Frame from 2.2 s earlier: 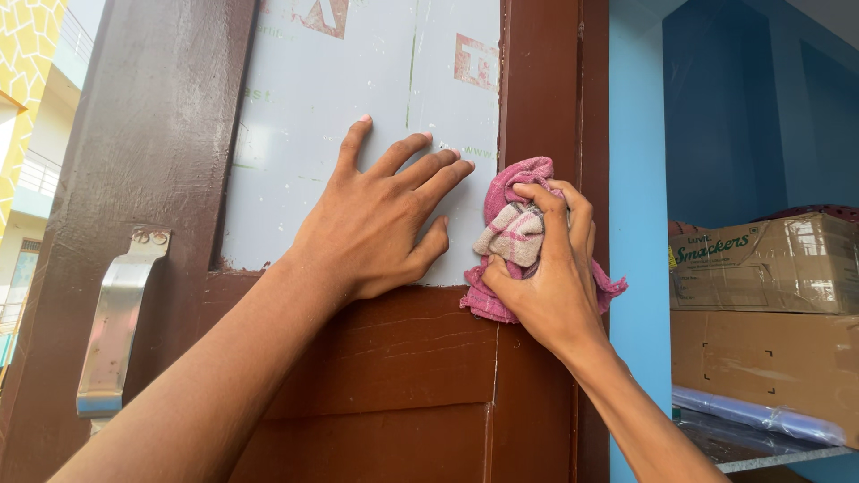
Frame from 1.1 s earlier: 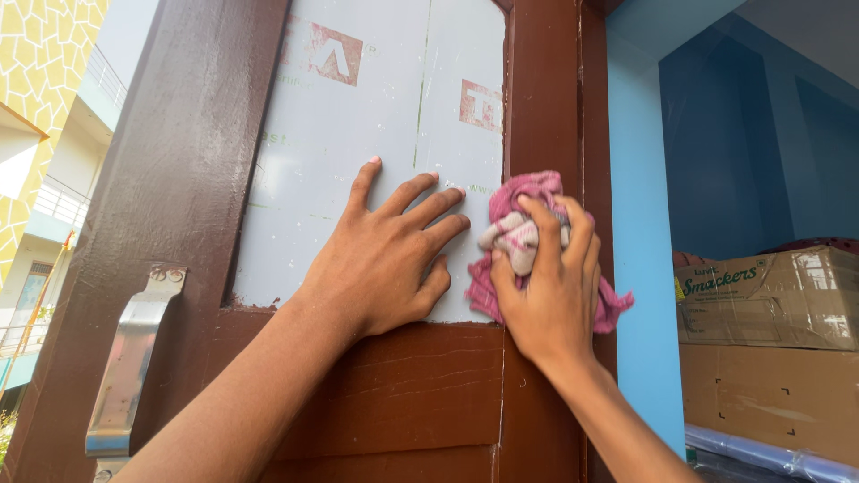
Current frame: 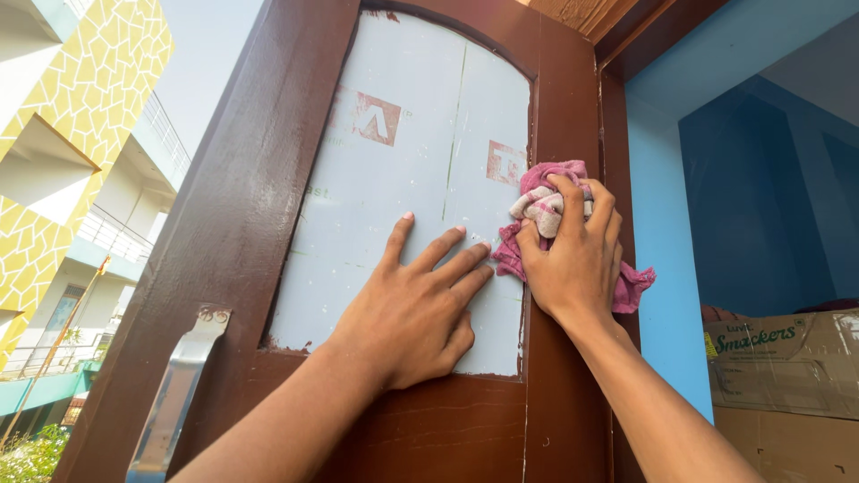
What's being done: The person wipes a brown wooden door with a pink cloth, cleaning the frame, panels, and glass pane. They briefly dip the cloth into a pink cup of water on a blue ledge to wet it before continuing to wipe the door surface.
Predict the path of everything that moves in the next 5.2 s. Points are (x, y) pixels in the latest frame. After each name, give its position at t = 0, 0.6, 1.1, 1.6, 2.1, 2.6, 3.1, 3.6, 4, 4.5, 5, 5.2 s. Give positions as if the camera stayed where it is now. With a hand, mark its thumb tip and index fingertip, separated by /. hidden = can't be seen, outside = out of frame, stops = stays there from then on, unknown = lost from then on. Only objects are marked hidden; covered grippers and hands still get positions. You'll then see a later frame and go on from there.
pink and white cloth: (553, 221) (552, 278) (551, 202) (552, 193) (551, 204) (561, 185) (564, 201) (565, 171) (557, 171) (574, 134) (565, 233) (558, 297)
left hand: (464, 323)/(482, 263) (455, 243)/(474, 187) (460, 240)/(474, 184) (460, 240)/(477, 184) (459, 243)/(473, 185) (463, 254)/(481, 194) (466, 257)/(483, 200) (465, 267)/(485, 209) (459, 275)/(485, 217) (405, 243)/(432, 208) (347, 239)/(355, 183) (334, 269)/(328, 199)
right hand: (524, 230)/(555, 180) (519, 292)/(547, 233) (526, 212)/(549, 160) (526, 203)/(550, 149) (524, 216)/(546, 162) (529, 193)/(555, 142) (527, 215)/(554, 158) (531, 180)/(558, 132) (525, 184)/(550, 137) (551, 143)/(572, 107) (540, 248)/(548, 204) (530, 320)/(536, 278)

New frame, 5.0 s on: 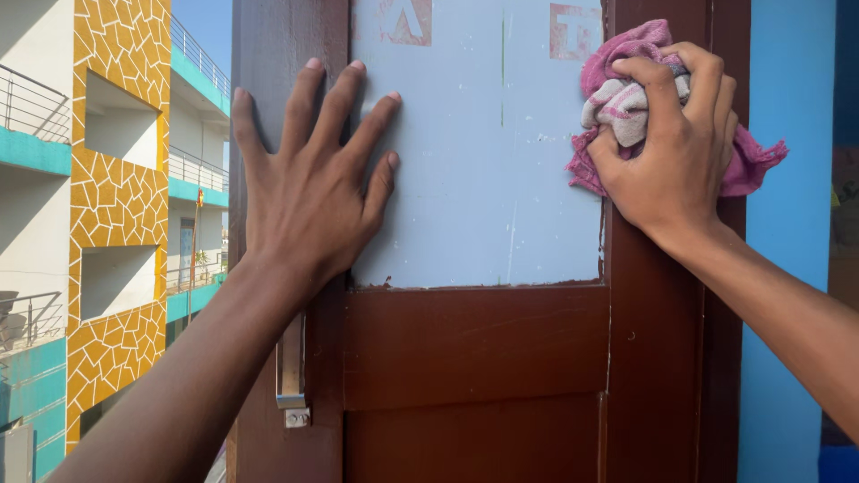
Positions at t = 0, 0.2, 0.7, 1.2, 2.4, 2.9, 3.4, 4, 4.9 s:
pink and white cloth: (642, 114) (631, 192) (601, 374) (620, 467) outside outside outside outside outside
left hand: (391, 157)/(390, 92) (384, 190)/(365, 115) (367, 295)/(288, 216) (359, 448)/(401, 378) outside outside outside outside outside
right hand: (610, 136)/(621, 80) (597, 220)/(604, 174) (563, 409)/(557, 371) outside/(573, 469) outside outside outside outside outside

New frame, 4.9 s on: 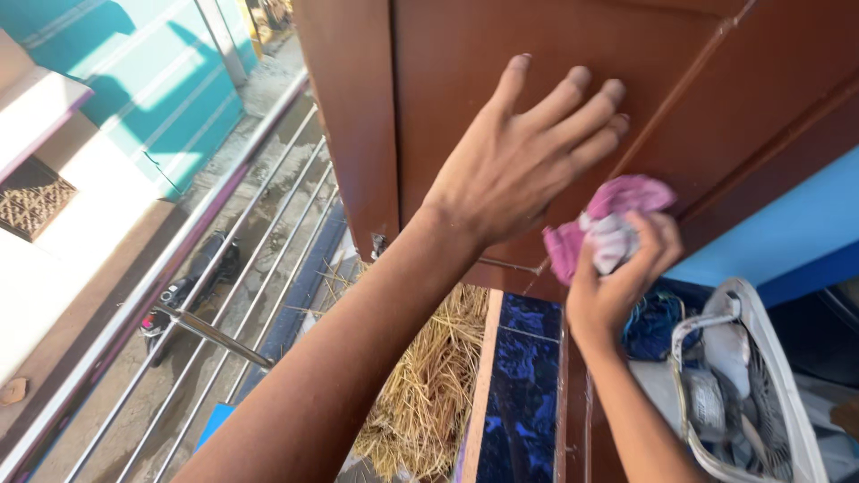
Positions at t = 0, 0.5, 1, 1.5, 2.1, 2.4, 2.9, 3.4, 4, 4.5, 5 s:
pink and white cloth: (611, 228) (728, 107) (704, 131) outside outside hidden hidden outside hidden hidden hidden
left hand: (559, 166)/(621, 109) (542, 95)/outside (560, 47)/outside (568, 21)/outside (585, 5)/outside (596, 9)/outside outside unknown
right hand: (591, 240)/(632, 214) (692, 137)/(736, 106) (660, 154)/(701, 119) outside outside unknown

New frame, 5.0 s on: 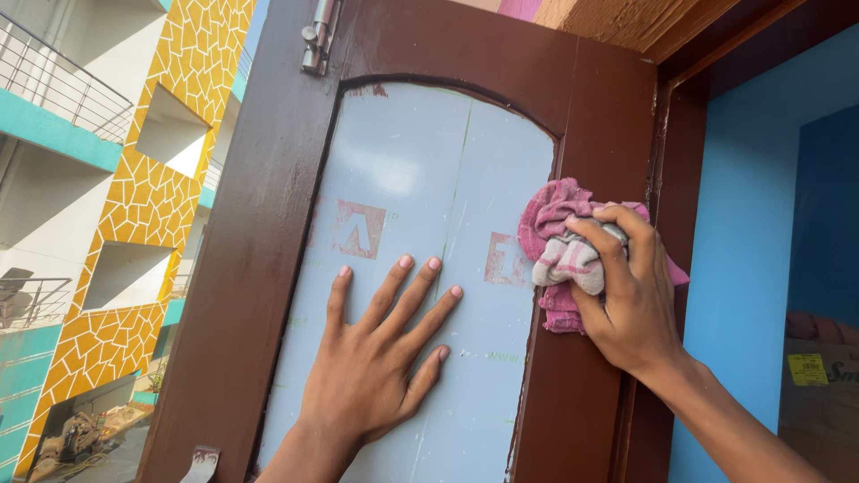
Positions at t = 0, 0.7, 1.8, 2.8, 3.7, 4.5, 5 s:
pink and white cloth: (580, 252) (570, 317) (589, 214) (592, 185) (551, 148) (550, 99) (572, 108)
left hand: (443, 351)/(456, 291) (440, 344)/(455, 286) (441, 350)/(456, 288) (443, 353)/(457, 289) (305, 222)/(283, 154) (281, 215)/(273, 156) (274, 226)/(273, 166)
right hand: (573, 278)/(574, 223) (564, 340)/(559, 291) (583, 232)/(588, 176) (584, 203)/(596, 138) (528, 158)/(556, 93) (534, 107)/(555, 45) (560, 116)/(583, 58)

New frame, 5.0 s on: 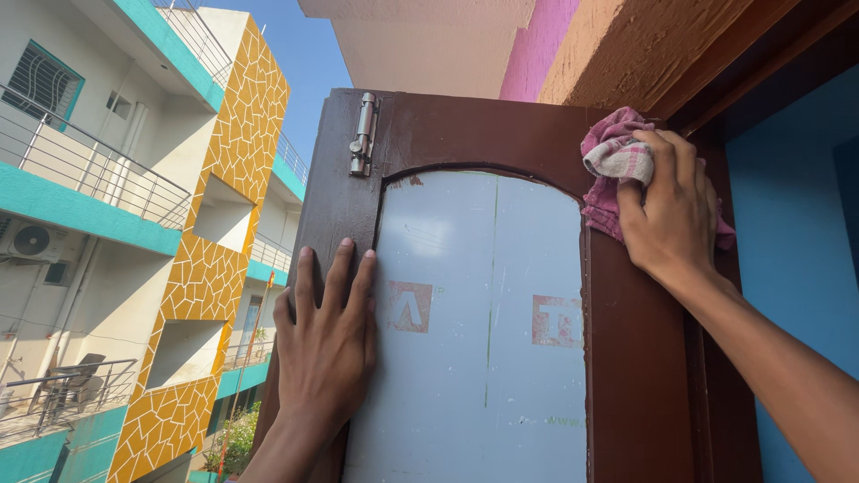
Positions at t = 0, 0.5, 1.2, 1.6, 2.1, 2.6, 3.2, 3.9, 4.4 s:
pink and white cloth: (634, 174) (560, 151) (637, 163) (584, 136) (639, 168) (563, 155) (637, 210) (614, 160) (595, 183)
right hand: (622, 182)/(639, 131) (550, 157)/(561, 103) (622, 171)/(645, 120) (563, 145)/(575, 93) (624, 177)/(642, 129) (552, 168)/(554, 115) (626, 224)/(642, 170) (593, 168)/(607, 117) (574, 190)/(585, 139)

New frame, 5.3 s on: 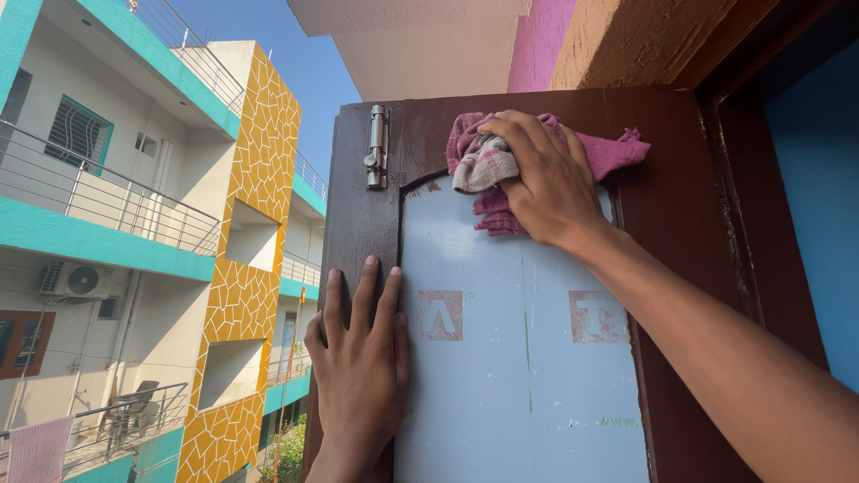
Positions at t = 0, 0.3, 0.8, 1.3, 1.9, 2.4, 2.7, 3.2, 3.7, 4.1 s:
pink and white cloth: (510, 164) (488, 146) (436, 157) (419, 179) (457, 144) (525, 140) (416, 151) (461, 152) (590, 164) (518, 153)
left hand: (397, 321)/(390, 271) (396, 323)/(390, 271) (394, 325)/(386, 273) (392, 327)/(383, 275) (394, 332)/(385, 279) (396, 339)/(393, 276) (391, 337)/(389, 275) stops
right hand: (512, 180)/(486, 128) (477, 156)/(469, 105) (428, 176)/(420, 113) (411, 184)/(399, 135) (454, 139)/(447, 99) (511, 134)/(524, 94) (393, 151)/(413, 106) (444, 146)/(454, 109) (573, 159)/(592, 138) (496, 147)/(525, 110)

